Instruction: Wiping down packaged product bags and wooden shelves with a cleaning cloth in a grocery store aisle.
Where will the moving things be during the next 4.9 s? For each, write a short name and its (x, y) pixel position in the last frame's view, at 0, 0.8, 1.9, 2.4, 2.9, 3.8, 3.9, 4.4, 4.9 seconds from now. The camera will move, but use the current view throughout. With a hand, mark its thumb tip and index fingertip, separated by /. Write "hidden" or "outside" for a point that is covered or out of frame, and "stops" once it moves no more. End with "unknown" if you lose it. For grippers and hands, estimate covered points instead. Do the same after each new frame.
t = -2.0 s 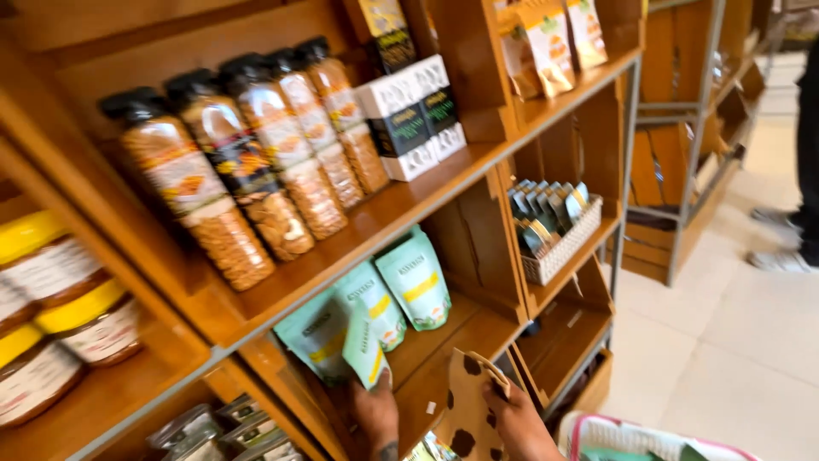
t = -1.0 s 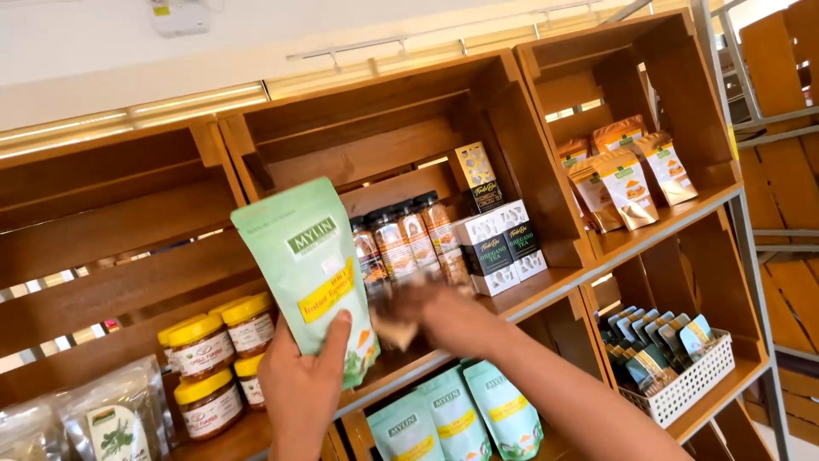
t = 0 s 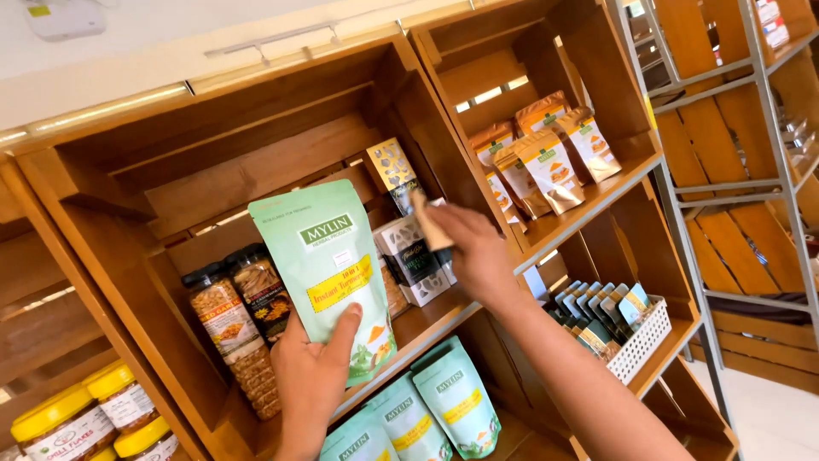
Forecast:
tan cloth with brown spots: (431, 224) (311, 322) outside outside outside outside outside outside outside
mint green Mylin pouch: (328, 282) (206, 337) (529, 432) outside outside outside outside outside outside
left hand: (353, 310)/(339, 293) (252, 362)/(231, 351) outside outside outside outside outside outside outside
right hand: (461, 247)/(431, 217) (359, 316)/(304, 303) outside outside outside outside outside outside outside

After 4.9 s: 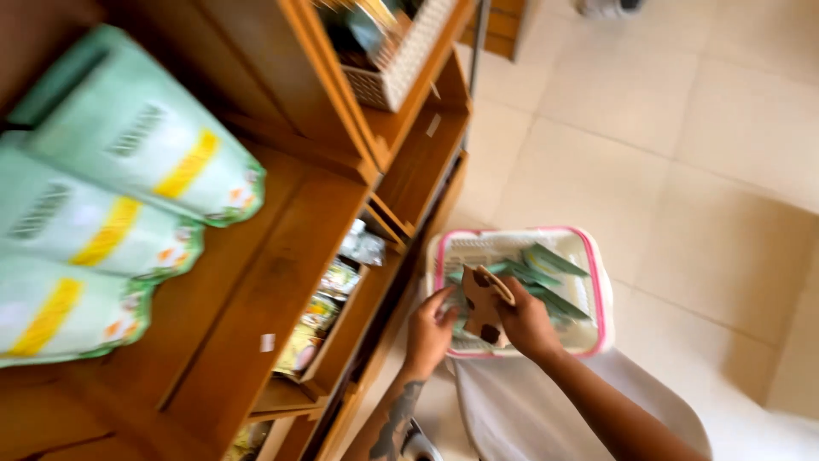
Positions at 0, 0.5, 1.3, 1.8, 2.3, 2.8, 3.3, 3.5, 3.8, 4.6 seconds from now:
tan cloth with brown spots: (484, 303) (300, 195) hidden hidden hidden hidden hidden (275, 305) (298, 262) (315, 238)
mint green Mylin pouch: (154, 147) (154, 147) (154, 147) (154, 147) (154, 147) (154, 147) (154, 147) (154, 147) (154, 147) (204, 170)
left hand: (455, 311)/(450, 290) (242, 324)/(191, 260) unknown
right hand: (494, 303)/(491, 284) (335, 249)/(319, 194) unknown

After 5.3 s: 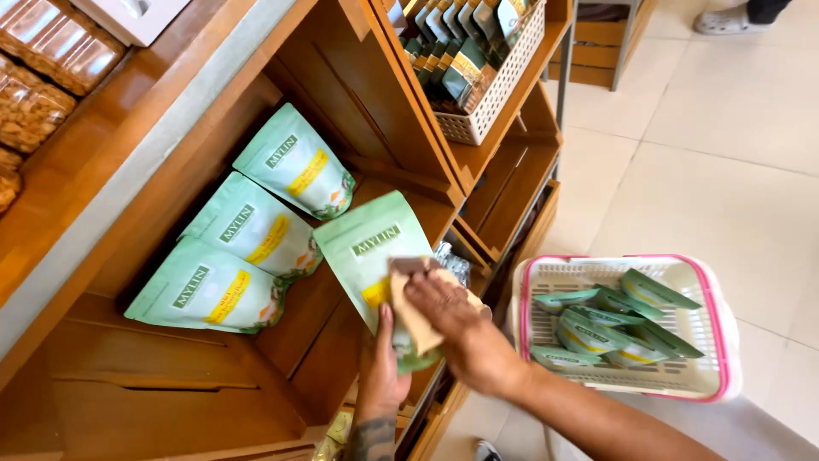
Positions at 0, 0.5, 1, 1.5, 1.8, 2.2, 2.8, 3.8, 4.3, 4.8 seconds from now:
tan cloth with brown spots: (425, 301) (433, 291) (485, 328) (573, 290) (632, 333) (668, 345) (647, 358) (297, 299) (266, 281) (358, 283)
mint green Mylin pouch: (381, 271) (427, 330) (428, 329) (518, 351) (603, 358) (637, 362) (624, 371) (602, 384) stops
mint green Mylin pouch: (256, 230) (256, 230) (256, 230) (256, 230) (256, 230) (256, 230) (256, 230) (256, 230) (203, 259) (292, 251)
left hand: (380, 311)/(400, 292) (392, 346)/(421, 319) (408, 358)/(434, 329) (510, 371)/(510, 350) (572, 355)/(570, 341) (616, 358)/(615, 347) (594, 377)/(595, 359) (286, 311)/(263, 299) (262, 319)/(241, 314) (318, 317)/(302, 294)
right hand: (445, 344)/(411, 296) (449, 338)/(415, 290) (493, 339)/(479, 303) (559, 329)/(548, 271) (631, 357)/(615, 318) (669, 364)/(663, 338) (669, 385)/(655, 363) (295, 274)/(295, 268) (263, 260)/(265, 248) (366, 254)/(358, 248)

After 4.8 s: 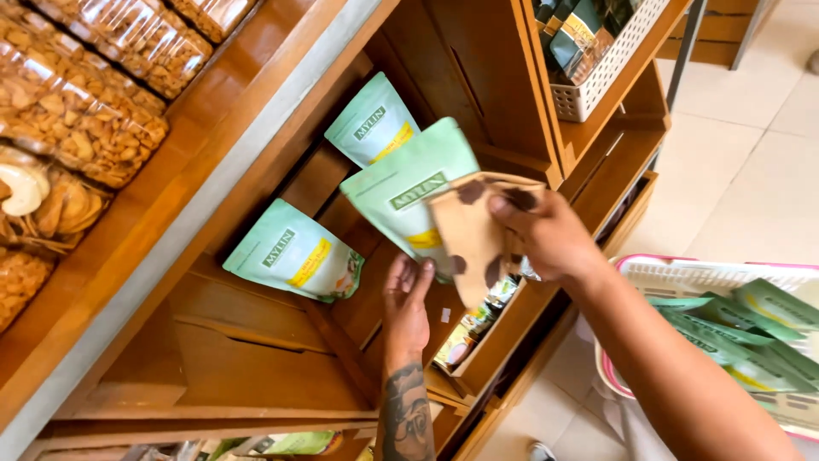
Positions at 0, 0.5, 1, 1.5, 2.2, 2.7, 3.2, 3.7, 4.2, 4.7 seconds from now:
tan cloth with brown spots: (479, 233) (620, 270) (548, 325) (616, 309) (722, 246) (683, 273) (664, 270) (442, 263) (330, 264) (323, 261)
mint green Mylin pouch: (416, 199) (508, 313) (506, 320) (527, 339) (666, 270) (648, 291) (628, 290) stops
mint green Mylin pouch: (297, 256) (297, 256) (297, 256) (297, 256) (297, 256) (297, 256) (297, 256) (297, 256) (257, 263) (240, 258)
left hand: (425, 266)/(408, 244) (515, 340)/(515, 317) (481, 332)/(515, 315) (524, 361)/(525, 337) (636, 278)/(636, 260) (631, 291)/(632, 279) (611, 303)/(608, 289) (393, 278)/(375, 264) (320, 309)/(300, 304) (319, 306)/(295, 300)
right hand: (492, 204)/(480, 200) (632, 280)/(614, 263) (540, 390)/(524, 329) (609, 334)/(591, 300) (714, 263)/(704, 244) (694, 283)/(684, 269) (678, 277)/(675, 259) (456, 246)/(449, 230) (325, 244)/(326, 215) (319, 242)/(322, 228)

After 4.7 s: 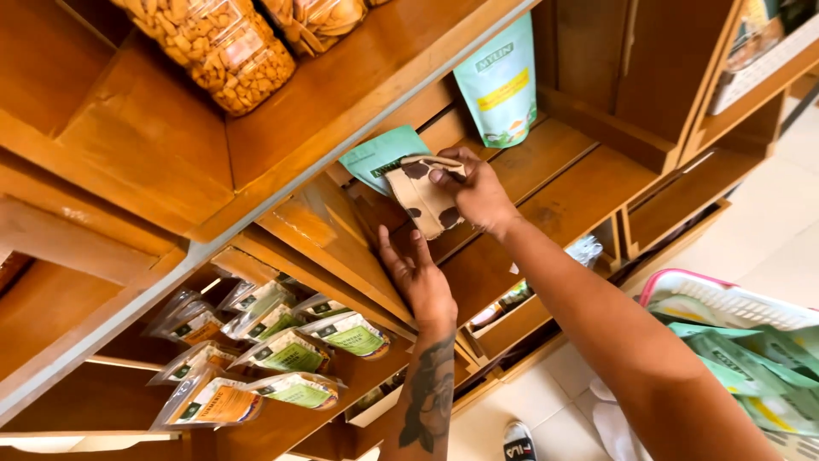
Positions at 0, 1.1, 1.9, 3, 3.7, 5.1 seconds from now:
tan cloth with brown spots: (426, 193) (561, 369) (749, 269) outside (748, 373) (510, 193)
mint green Mylin pouch: (386, 160) (527, 256) (591, 324) (771, 448) (764, 441) hidden
mint green Mylin pouch: (499, 83) (499, 83) (499, 83) (499, 83) (499, 83) (463, 113)
left hand: (414, 235)/(385, 223) (502, 292)/(545, 285) (579, 370)/(588, 336) outside/(737, 429) (721, 404)/(730, 366) (483, 155)/(465, 136)
right hand: (431, 173)/(433, 162) (564, 412)/(534, 361) (772, 268)/(751, 237) outside (761, 399)/(748, 358) (528, 185)/(527, 169)

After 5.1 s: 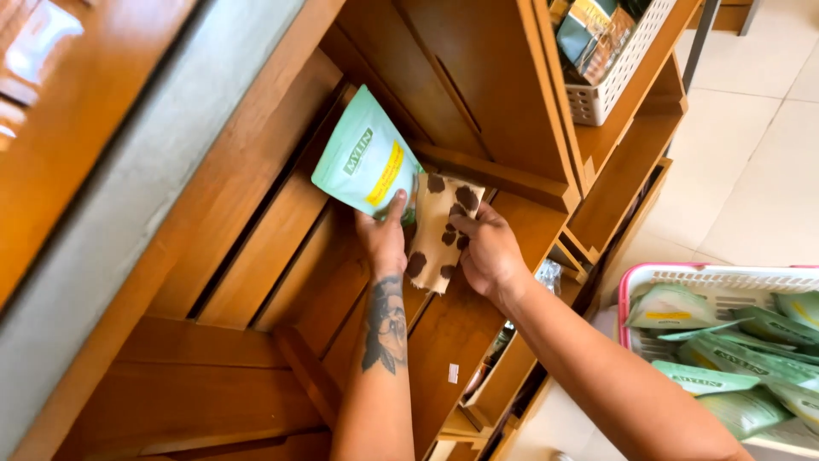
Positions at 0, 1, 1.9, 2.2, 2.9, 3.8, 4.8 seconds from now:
tan cloth with brown spots: (442, 230) (591, 325) (602, 397) (570, 397) (455, 445) (547, 443) (614, 377)
mint green Mylin pouch: (369, 163) (515, 292) (419, 319) (366, 305) (382, 314) (426, 350) (526, 304)
left hand: (405, 197)/(382, 182) (529, 348)/(517, 312) (457, 371)/(432, 328) (400, 340)/(371, 315) (408, 358)/(384, 326) (439, 394)/(428, 348) (544, 361)/(528, 320)
right hand: (457, 216)/(449, 200) (581, 397)/(568, 338) (649, 372)/(608, 348) (615, 371)/(589, 344) (496, 439)/(448, 411) (541, 433)/(509, 374) (624, 426)/(603, 361)

